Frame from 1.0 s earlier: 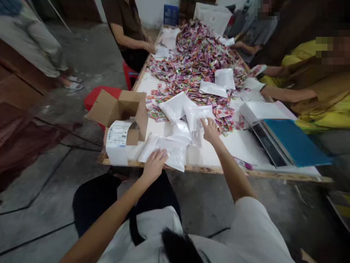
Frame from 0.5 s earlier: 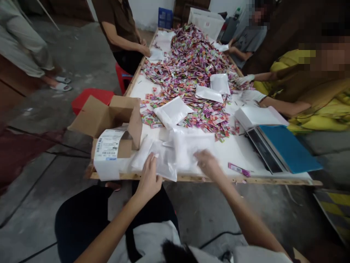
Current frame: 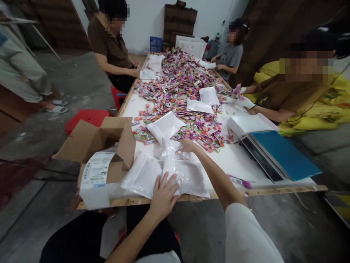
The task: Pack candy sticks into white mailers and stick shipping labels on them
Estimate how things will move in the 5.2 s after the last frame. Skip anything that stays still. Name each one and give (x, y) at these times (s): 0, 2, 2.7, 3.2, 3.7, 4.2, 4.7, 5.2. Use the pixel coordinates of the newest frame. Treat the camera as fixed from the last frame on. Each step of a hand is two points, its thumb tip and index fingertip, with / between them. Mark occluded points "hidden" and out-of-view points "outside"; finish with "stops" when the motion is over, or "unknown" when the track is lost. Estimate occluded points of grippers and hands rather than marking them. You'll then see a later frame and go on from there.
white bubble mailer: (171, 149) (217, 178) stops
white bubble mailer: (200, 107) (200, 96) (192, 148) stops
white bubble mailer: hidden (174, 113) (171, 113) (174, 86) (198, 120) (221, 152) stops
strip of shipping labels: (97, 178) (97, 178) (97, 178) (97, 178) (97, 178) (97, 178) (97, 182) (106, 203)
left hand: (179, 195)/(180, 183) (178, 194)/(177, 190) (177, 190)/(177, 186) (178, 189)/(177, 184) (178, 192)/(177, 184) (116, 212)/(101, 205) (79, 215)/(87, 205) (60, 243)/(90, 224)
right hand: (177, 149)/(178, 143) (215, 95)/(212, 95) (184, 114)/(180, 110) (185, 91)/(184, 88) unknown

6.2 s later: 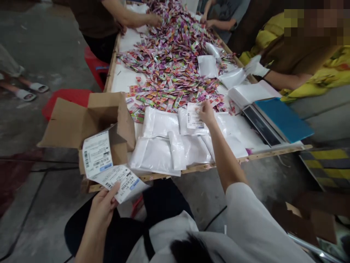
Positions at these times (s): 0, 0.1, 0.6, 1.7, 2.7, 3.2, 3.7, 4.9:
strip of shipping labels: (109, 172) (110, 174) (116, 176) (98, 171) (115, 186) (112, 147) (100, 182) (101, 165)
shipping label: (195, 115) (192, 122) (191, 128) stops
shipping label: hidden hidden hidden (156, 111) (154, 127) stops
left hand: (123, 185)/(119, 188) (123, 184)/(119, 187) (121, 206)/(123, 197) (117, 176)/(113, 182) (102, 172)/(106, 174) (73, 113)/(86, 114) (59, 138)/(63, 141) (117, 181)/(118, 174)
right hand: (194, 107)/(195, 105) (189, 112)/(196, 108) (144, 178)/(144, 156) (148, 104)/(149, 106) (134, 195)/(134, 183) (118, 192)/(122, 181) (117, 242)/(114, 253) (134, 191)/(123, 195)

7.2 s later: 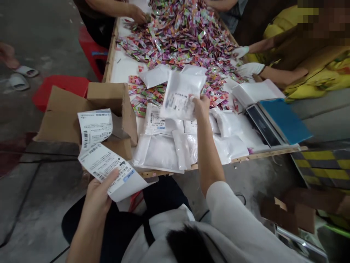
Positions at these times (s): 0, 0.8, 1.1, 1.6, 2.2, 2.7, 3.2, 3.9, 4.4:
white bubble mailer: (226, 122) (226, 122) (226, 122) (226, 122) (226, 122) (226, 122) (221, 117) stops
white bubble mailer: (182, 95) (185, 114) stops
strip of shipping labels: (104, 159) (110, 181) (119, 167) (131, 157) (116, 161) (112, 165) (108, 176) (105, 188) (123, 177)
shipping label: (179, 103) (176, 112) stops
shipping label: hidden hidden hidden hidden (227, 115) (227, 121) (223, 115) (221, 120) (221, 120)
left hand: (122, 170)/(117, 166) (118, 187)/(119, 183) (133, 171)/(126, 167) (139, 163)/(135, 160) (132, 165)/(121, 155) (128, 167)/(122, 158) (124, 175)/(118, 171) (101, 192)/(111, 187) (133, 181)/(126, 176)
right hand: (188, 97)/(190, 98) (136, 196)/(121, 195) (150, 190)/(138, 197) (163, 178)/(156, 184) (221, 112)/(227, 108) (219, 125)/(222, 117) (222, 120)/(221, 118) (129, 196)/(117, 204) (157, 196)/(147, 196)

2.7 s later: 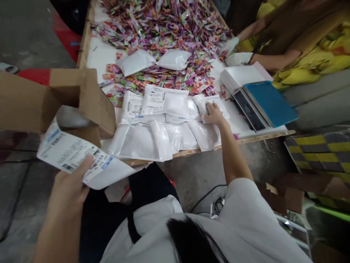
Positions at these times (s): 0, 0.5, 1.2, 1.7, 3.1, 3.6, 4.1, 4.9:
white bubble mailer: (211, 108) (204, 103) (201, 104) stops
strip of shipping labels: (77, 155) (70, 166) (61, 177) (81, 165) (87, 166) (71, 168) (74, 156) (75, 173)
shipping label: (211, 107) (205, 101) (202, 106) stops
shipping label: hidden hidden hidden hidden hidden hidden (201, 173) (176, 141)
left hand: (97, 157)/(89, 149) (87, 164)/(83, 161) (53, 181)/(75, 177) (95, 169)/(91, 165) (92, 168)/(91, 168) (87, 170)/(93, 165) (96, 162)/(91, 159) (94, 181)/(95, 171)
right hand: (204, 112)/(207, 103) (205, 106)/(205, 104) (86, 184)/(73, 193) (120, 183)/(108, 184) (156, 156)/(157, 140) (110, 187)/(96, 192) (193, 149)/(174, 138) (169, 138)/(169, 131)

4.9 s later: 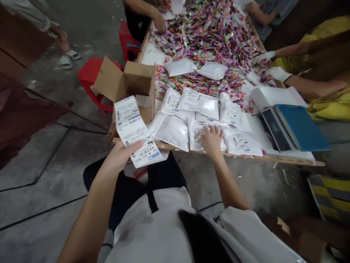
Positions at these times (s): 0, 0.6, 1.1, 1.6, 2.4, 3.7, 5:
white bubble mailer: (181, 67) (181, 67) (181, 67) (181, 67) (176, 57) (177, 124) (177, 124)
strip of shipping labels: (135, 133) (134, 128) (129, 134) (128, 132) (121, 127) (138, 141) hidden
shipping label: hidden hidden (169, 112) (160, 128) (158, 122) stops
left hand: (147, 142)/(144, 138) (142, 136)/(141, 136) (135, 131)/(133, 135) (132, 134)/(133, 135) (129, 128)/(130, 136) (137, 134)/(138, 138) unknown
right hand: (197, 132)/(198, 127) (153, 152)/(146, 155) (175, 110)/(180, 106) (159, 133)/(162, 121) (186, 55)/(182, 54) (154, 150)/(146, 152) (177, 130)/(179, 115)

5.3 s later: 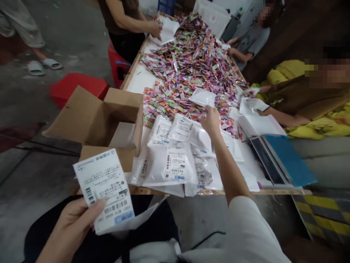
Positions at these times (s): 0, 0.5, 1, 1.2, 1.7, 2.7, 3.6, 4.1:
white bubble mailer: (202, 98) (226, 84) (211, 171) (211, 171) (211, 171) (211, 171) (205, 169) (205, 168)
strip of shipping labels: (105, 191) (102, 185) (122, 218) (130, 232) (146, 234) outside outside outside
shipping label: hidden hidden hidden hidden (147, 216) (264, 158) hidden hidden
left hand: (111, 198)/(109, 199) (113, 191)/(108, 188) unknown
right hand: (200, 118)/(203, 107) (239, 90)/(239, 91) (229, 182)/(240, 178) (172, 236)/(180, 193) (149, 241)/(154, 223) (312, 159)/(302, 162) (217, 165)/(213, 155) (212, 161)/(208, 154)

